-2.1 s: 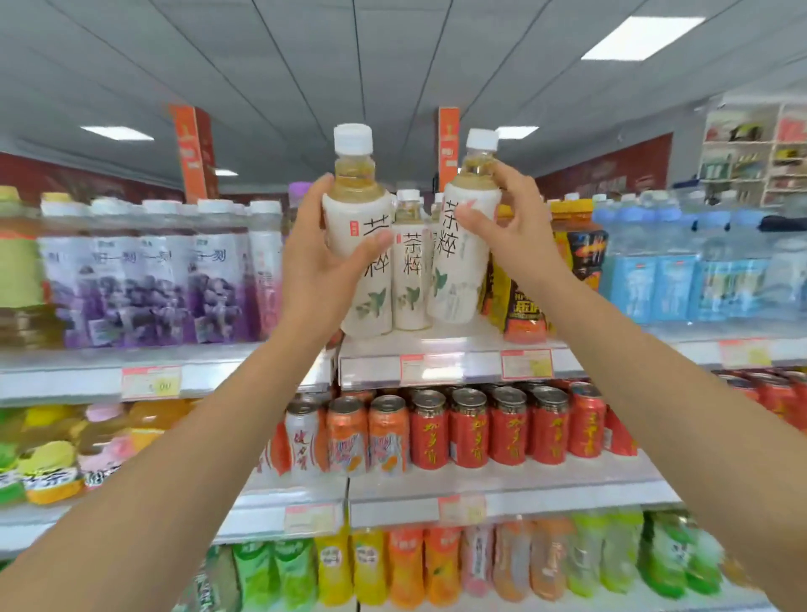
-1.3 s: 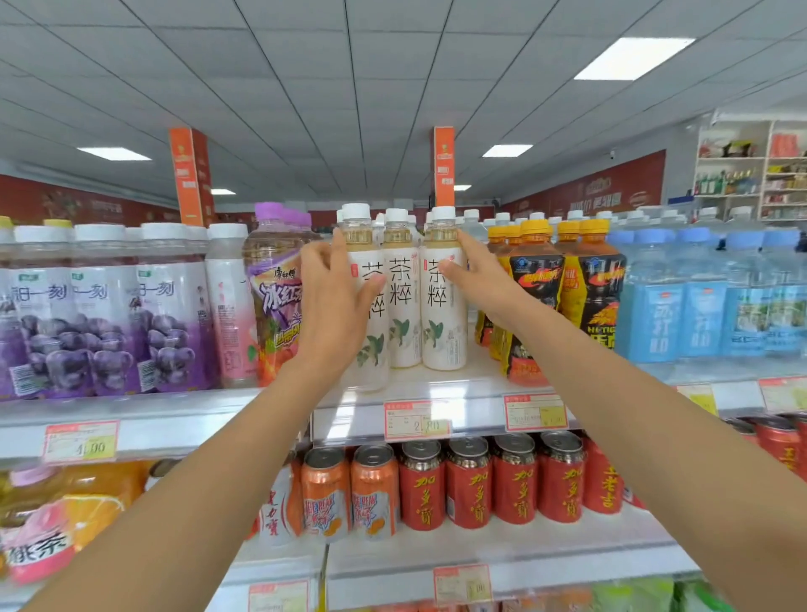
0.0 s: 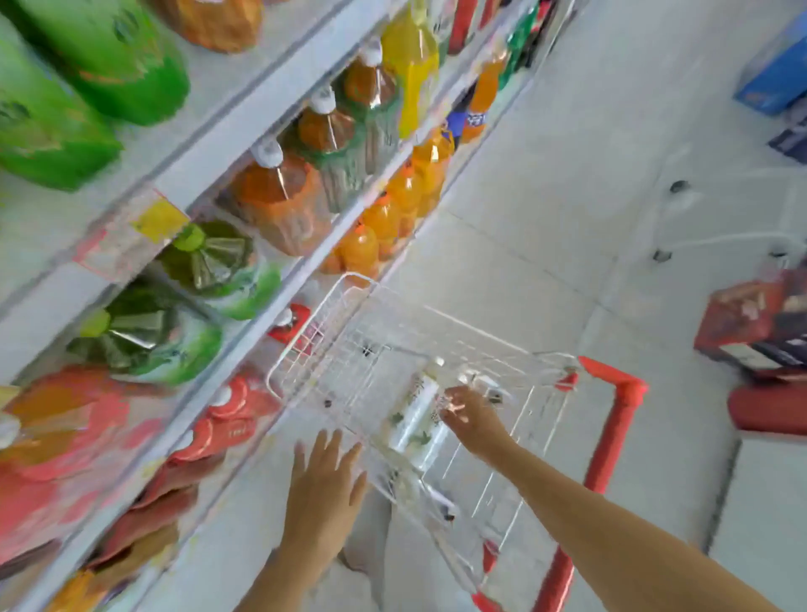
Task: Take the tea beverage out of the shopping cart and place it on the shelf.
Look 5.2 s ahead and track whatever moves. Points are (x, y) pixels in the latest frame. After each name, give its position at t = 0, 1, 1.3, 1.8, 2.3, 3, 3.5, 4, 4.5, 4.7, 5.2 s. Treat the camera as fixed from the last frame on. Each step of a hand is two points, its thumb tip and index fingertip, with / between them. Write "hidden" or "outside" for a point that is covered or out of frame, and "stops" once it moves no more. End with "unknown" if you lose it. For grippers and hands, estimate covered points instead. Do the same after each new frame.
white-label tea bottle: (411, 406) (410, 394) (398, 376) (350, 348) hidden hidden hidden hidden hidden hidden hidden
white-label tea bottle: (439, 427) (431, 418) (425, 409) (417, 377) hidden hidden hidden hidden hidden hidden hidden
left hand: (364, 468)/(355, 472) (422, 403)/(403, 379) (415, 387)/(390, 361) (392, 360)/(335, 312) unknown
right hand: (438, 415)/(443, 399) (428, 391)/(451, 379) (417, 391)/(441, 368) (406, 370)/(436, 307) unknown

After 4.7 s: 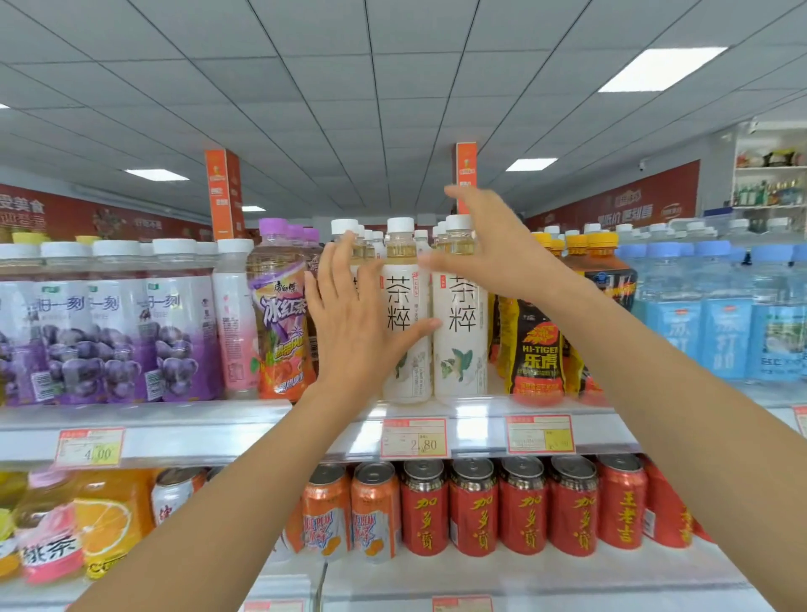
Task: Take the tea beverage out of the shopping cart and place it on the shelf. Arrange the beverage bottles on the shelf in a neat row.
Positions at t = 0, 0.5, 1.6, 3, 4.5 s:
white-label tea bottle: (347, 310) (353, 314) (329, 322) hidden hidden
white-label tea bottle: (403, 313) (403, 315) (383, 321) hidden hidden
left hand: (439, 313)/(376, 264) (368, 322)/(361, 265) (322, 417)/(312, 367) outside outside
right hand: (419, 258)/(444, 185) (383, 234)/(389, 219) (380, 340)/(403, 287) outside outside

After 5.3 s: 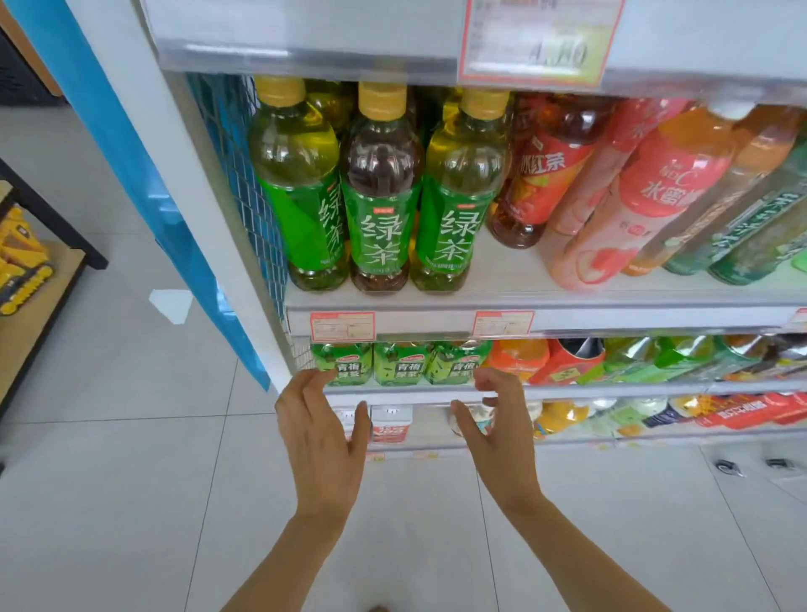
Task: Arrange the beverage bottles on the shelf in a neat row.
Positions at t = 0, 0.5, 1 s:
left hand: (358, 399)/(327, 368) (404, 381)/(369, 340) (396, 368)/(363, 333)
right hand: (457, 401)/(470, 370) (434, 383)/(476, 336) (434, 370)/(471, 335)

